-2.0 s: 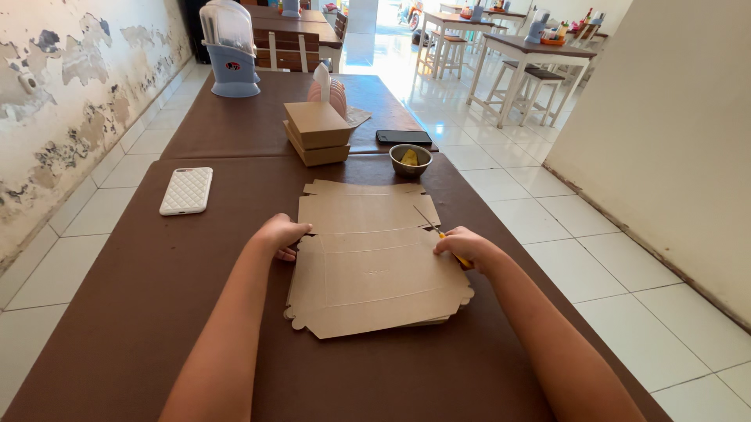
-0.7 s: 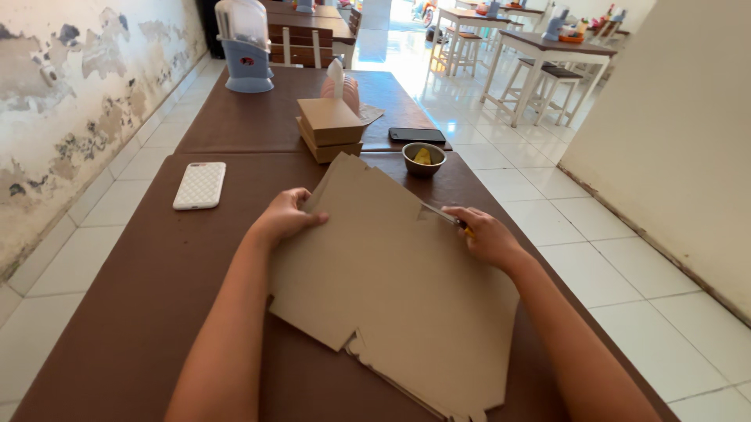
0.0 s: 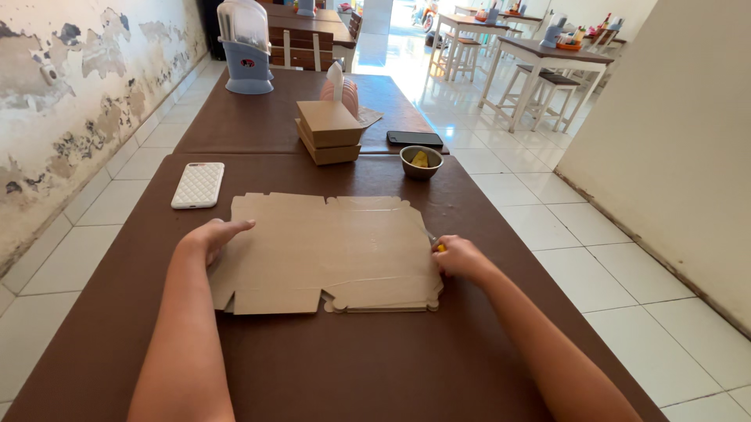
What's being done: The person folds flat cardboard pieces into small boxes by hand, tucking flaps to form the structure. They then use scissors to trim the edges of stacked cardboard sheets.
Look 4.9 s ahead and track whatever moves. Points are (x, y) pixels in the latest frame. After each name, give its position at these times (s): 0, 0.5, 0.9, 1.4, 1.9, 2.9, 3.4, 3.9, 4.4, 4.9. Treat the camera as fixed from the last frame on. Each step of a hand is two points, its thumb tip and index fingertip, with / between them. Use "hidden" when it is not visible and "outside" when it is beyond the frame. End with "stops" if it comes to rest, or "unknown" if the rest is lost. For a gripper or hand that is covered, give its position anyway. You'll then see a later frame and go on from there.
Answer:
yellow-handled scissors: (439, 246) (433, 248) (437, 247) (441, 244) (437, 229) (447, 239) (387, 244) (388, 247) (379, 231) (375, 204)
stack of flat cardboard box blanks: (326, 253) (328, 254) (322, 257) (312, 259) stops
left hand: (253, 226)/(221, 225) (253, 240)/(230, 235) (259, 238)/(231, 217) (389, 287)/(379, 235) (398, 288)/(389, 243) (394, 292)/(382, 236) (394, 299)/(380, 235) (394, 297)/(381, 233) (397, 296)/(376, 236) (395, 303)/(377, 237)
right hand: (437, 256)/(436, 253) (429, 258)/(434, 254) (429, 255)/(429, 262) (442, 257)/(433, 252) (435, 242)/(427, 232) (443, 229)/(439, 234) (402, 248)/(397, 241) (402, 254)/(399, 244) (399, 239)/(391, 227) (390, 215)/(387, 205)

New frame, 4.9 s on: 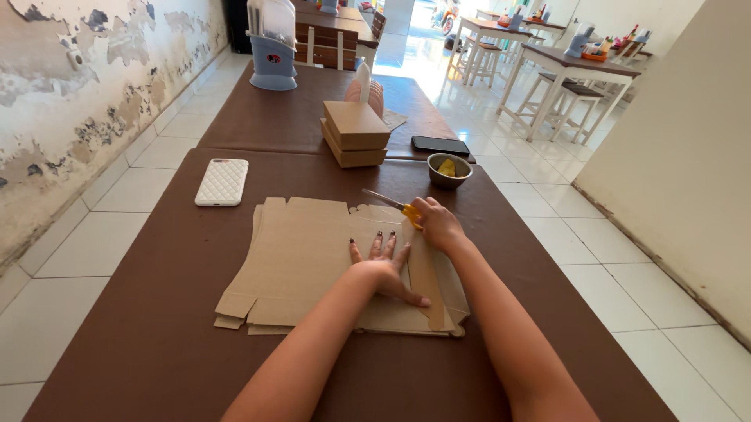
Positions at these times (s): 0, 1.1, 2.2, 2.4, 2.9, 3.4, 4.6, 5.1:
yellow-handled scissors: (404, 209) (405, 207) (404, 234) (404, 238) (405, 242) (410, 261) (409, 260) (408, 231)
left hand: (426, 313)/(406, 243) (415, 263)/(402, 239) (404, 261)/(400, 239) (404, 261)/(399, 238) (389, 283)/(365, 227) (389, 285)/(366, 226) (394, 291)/(397, 260) (399, 294)/(410, 271)
right hand: (419, 220)/(416, 210) (423, 223)/(417, 202) (422, 255)/(415, 233) (422, 259)/(417, 237) (420, 257)/(419, 242) (426, 276)/(423, 262) (423, 276)/(423, 262) (424, 251)/(422, 233)

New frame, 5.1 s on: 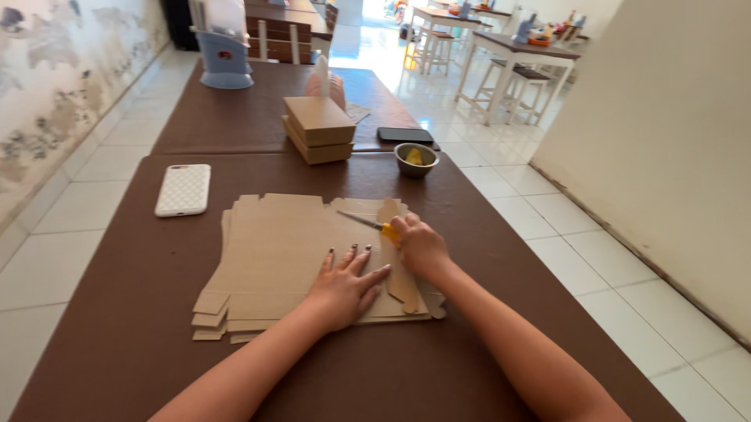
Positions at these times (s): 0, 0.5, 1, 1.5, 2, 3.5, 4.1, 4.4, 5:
yellow-handled scissors: (383, 227) (380, 199) (383, 213) (389, 272) (388, 262) (385, 229) (384, 267) (384, 233) (382, 199)
right hand: (400, 245)/(396, 228) (393, 212)/(391, 199) (399, 228)/(392, 211) (407, 287)/(405, 274) (408, 274)/(403, 262) (401, 245)/(396, 228) (404, 278)/(398, 266) (401, 247)/(396, 232) (394, 214)/(392, 198)

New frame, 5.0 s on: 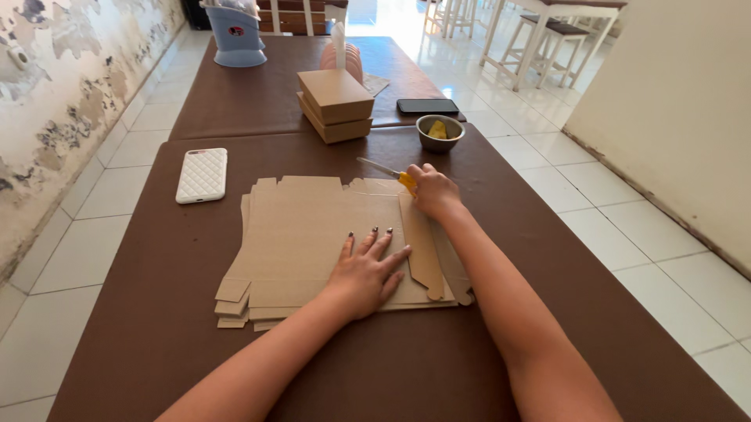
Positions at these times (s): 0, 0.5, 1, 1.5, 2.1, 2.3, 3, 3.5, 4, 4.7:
yellow-handled scissors: (401, 177) (403, 230) (413, 256) (408, 222) (405, 171) (404, 181) (422, 271) (410, 214) (404, 177) (404, 177)
right hand: (415, 193)/(412, 177) (422, 246)/(417, 229) (433, 271)/(429, 257) (426, 235)/(420, 220) (417, 186)/(417, 171) (418, 197)/(416, 180) (444, 284)/(440, 271) (431, 230)/(423, 213) (421, 190)/(418, 177) (418, 189)/(417, 177)

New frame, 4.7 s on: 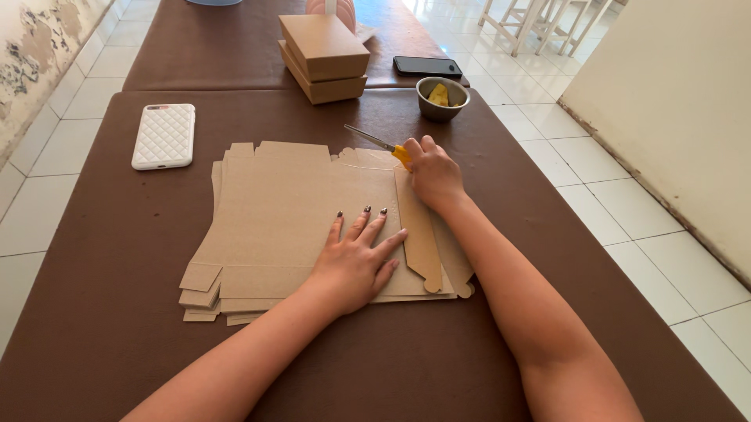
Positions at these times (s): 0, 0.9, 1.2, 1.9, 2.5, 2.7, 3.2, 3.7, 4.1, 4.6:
yellow-handled scissors: (394, 150) (394, 155) (395, 158) (405, 153) (404, 153) (405, 153) (402, 152) (396, 177) (402, 222) (407, 229)
right hand: (409, 164)/(409, 151) (408, 169)/(404, 153) (410, 172)/(407, 156) (421, 166)/(416, 152) (417, 168)/(416, 154) (417, 168)/(416, 153) (416, 167)/(414, 152) (412, 192)/(409, 172) (421, 241)/(418, 223) (427, 244)/(423, 232)

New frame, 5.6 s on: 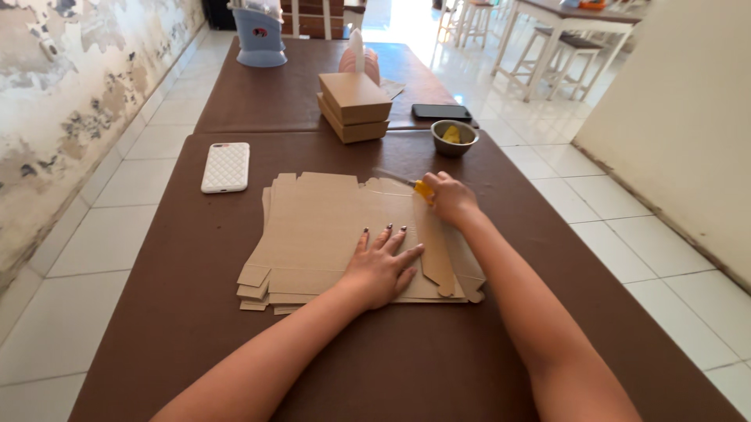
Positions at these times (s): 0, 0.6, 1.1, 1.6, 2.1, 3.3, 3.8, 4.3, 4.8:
yellow-handled scissors: (418, 186) (422, 254) (420, 233) (416, 182) (414, 193) (506, 221) (518, 229) stops
single die-cut cardboard box blank: (360, 234) (352, 236) (355, 236) (354, 236) (352, 237) (356, 238) (356, 238) (377, 237) (385, 236)
left hand: (414, 271)/(421, 244) (407, 272)/(413, 248) (412, 274)/(417, 248) (412, 271)/(417, 245) (411, 272)/(416, 246) (406, 268)/(404, 232) (378, 275)/(366, 233) (388, 269)/(383, 235) (395, 262)/(397, 236)
right hand: (431, 200)/(428, 185) (440, 267)/(437, 252) (440, 246)/(436, 234) (429, 193)/(426, 180) (430, 206)/(429, 192) (510, 233)/(516, 217) (470, 234)/(472, 223) (459, 244)/(470, 243) (469, 245)/(484, 244)

